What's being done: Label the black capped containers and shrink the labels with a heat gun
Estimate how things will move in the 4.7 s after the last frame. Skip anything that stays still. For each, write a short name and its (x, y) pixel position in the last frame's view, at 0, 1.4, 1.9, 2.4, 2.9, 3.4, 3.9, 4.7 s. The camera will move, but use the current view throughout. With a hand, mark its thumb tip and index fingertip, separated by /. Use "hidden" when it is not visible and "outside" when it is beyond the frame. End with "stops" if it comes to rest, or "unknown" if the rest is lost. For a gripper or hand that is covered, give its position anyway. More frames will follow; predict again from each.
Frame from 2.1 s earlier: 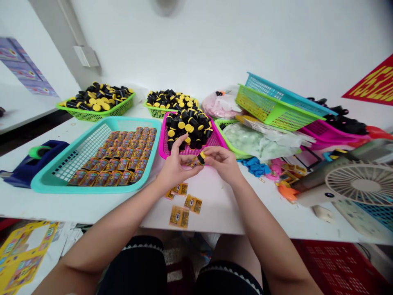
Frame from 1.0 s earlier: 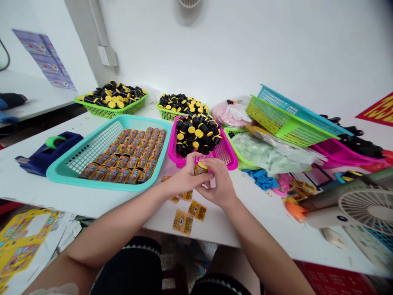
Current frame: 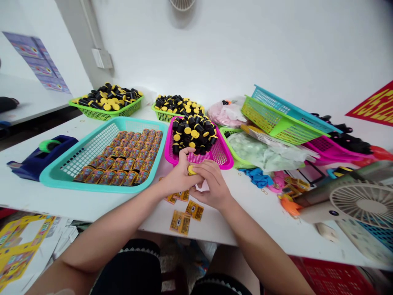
black container with yellow cap: (192, 170) (194, 172) (193, 172) (192, 174) (193, 176) (202, 169) (197, 181) (198, 184)
yellow printed label sleeve: hidden hidden hidden hidden hidden (201, 172) (197, 185) (198, 189)
left hand: (201, 178)/(196, 154) (203, 182)/(197, 151) (204, 180)/(197, 153) (204, 184)/(199, 153) (205, 188)/(203, 156) (200, 163)/(194, 158) (198, 191)/(197, 167) (214, 198)/(207, 163)
right hand: (194, 183)/(192, 170) (193, 185)/(193, 174) (193, 184)/(194, 172) (194, 185)/(194, 176) (194, 188)/(194, 179) (200, 178)/(204, 163) (195, 191)/(201, 176) (196, 199)/(200, 186)

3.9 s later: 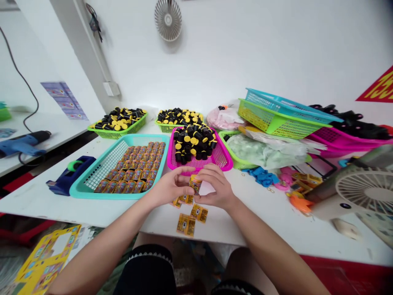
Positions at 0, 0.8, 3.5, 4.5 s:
yellow printed label sleeve: (186, 225) (186, 225) (183, 219) (202, 176)
left hand: (195, 192)/(195, 171) (209, 197)/(202, 167) (173, 232)/(185, 226) (202, 176)/(204, 176)
right hand: (193, 193)/(197, 179) (194, 199)/(195, 186) (196, 157)/(199, 156) unknown

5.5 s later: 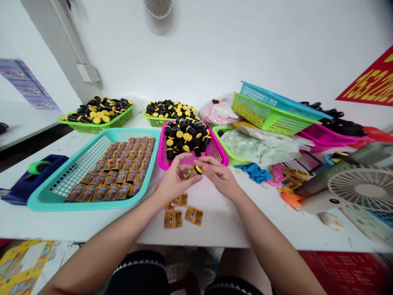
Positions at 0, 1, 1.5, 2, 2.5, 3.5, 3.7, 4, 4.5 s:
black container with yellow cap: (198, 168) (189, 168) (183, 178) (188, 181) (186, 186) (113, 129) (121, 133) hidden hidden
black container with yellow cap: hidden hidden hidden hidden hidden hidden hidden (190, 140) (205, 154)
yellow printed label sleeve: (189, 172) (186, 173) (187, 179) (187, 186) hidden hidden hidden hidden hidden
left hand: (202, 176)/(192, 156) (197, 171)/(181, 148) (198, 182)/(192, 157) (202, 189)/(192, 157) (202, 200)/(200, 164) (116, 129)/(117, 125) (125, 132)/(121, 128) (128, 135)/(126, 136) (171, 256)/(179, 234)
right hand: (203, 170)/(193, 162) (190, 190)/(191, 164) (187, 193)/(185, 174) (190, 193)/(187, 182) (188, 202)/(186, 188) (166, 154)/(168, 153) unknown

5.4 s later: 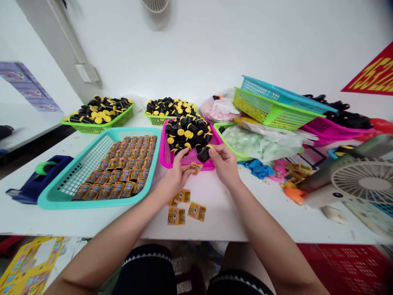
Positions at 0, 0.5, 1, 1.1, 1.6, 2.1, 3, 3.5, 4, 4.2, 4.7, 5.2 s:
black container with yellow cap: (205, 153) (199, 161) (194, 163) (193, 163) (189, 166) (185, 165) (188, 168) (122, 132) hidden hidden hidden hidden
yellow printed label sleeve: (195, 169) (193, 170) (188, 169) (188, 168) (186, 169) (183, 168) (185, 171) (120, 134) hidden hidden hidden hidden
left hand: (192, 171)/(187, 151) (190, 171)/(183, 151) (197, 173)/(174, 144) (196, 173)/(173, 144) (196, 173)/(171, 148) (194, 169)/(165, 143) (197, 177)/(181, 149) (130, 138)/(127, 133) (126, 136)/(122, 134) (118, 137)/(118, 131) outside unknown
right hand: (211, 150)/(211, 151) (204, 156)/(204, 156) (198, 168)/(197, 164) (198, 165)/(195, 163) (193, 168)/(191, 163) (188, 177)/(184, 163) (192, 178)/(189, 168) (188, 182)/(183, 186) (190, 178)/(183, 175) (185, 184)/(177, 184) (163, 197)/(162, 183) (166, 251)/(152, 230)

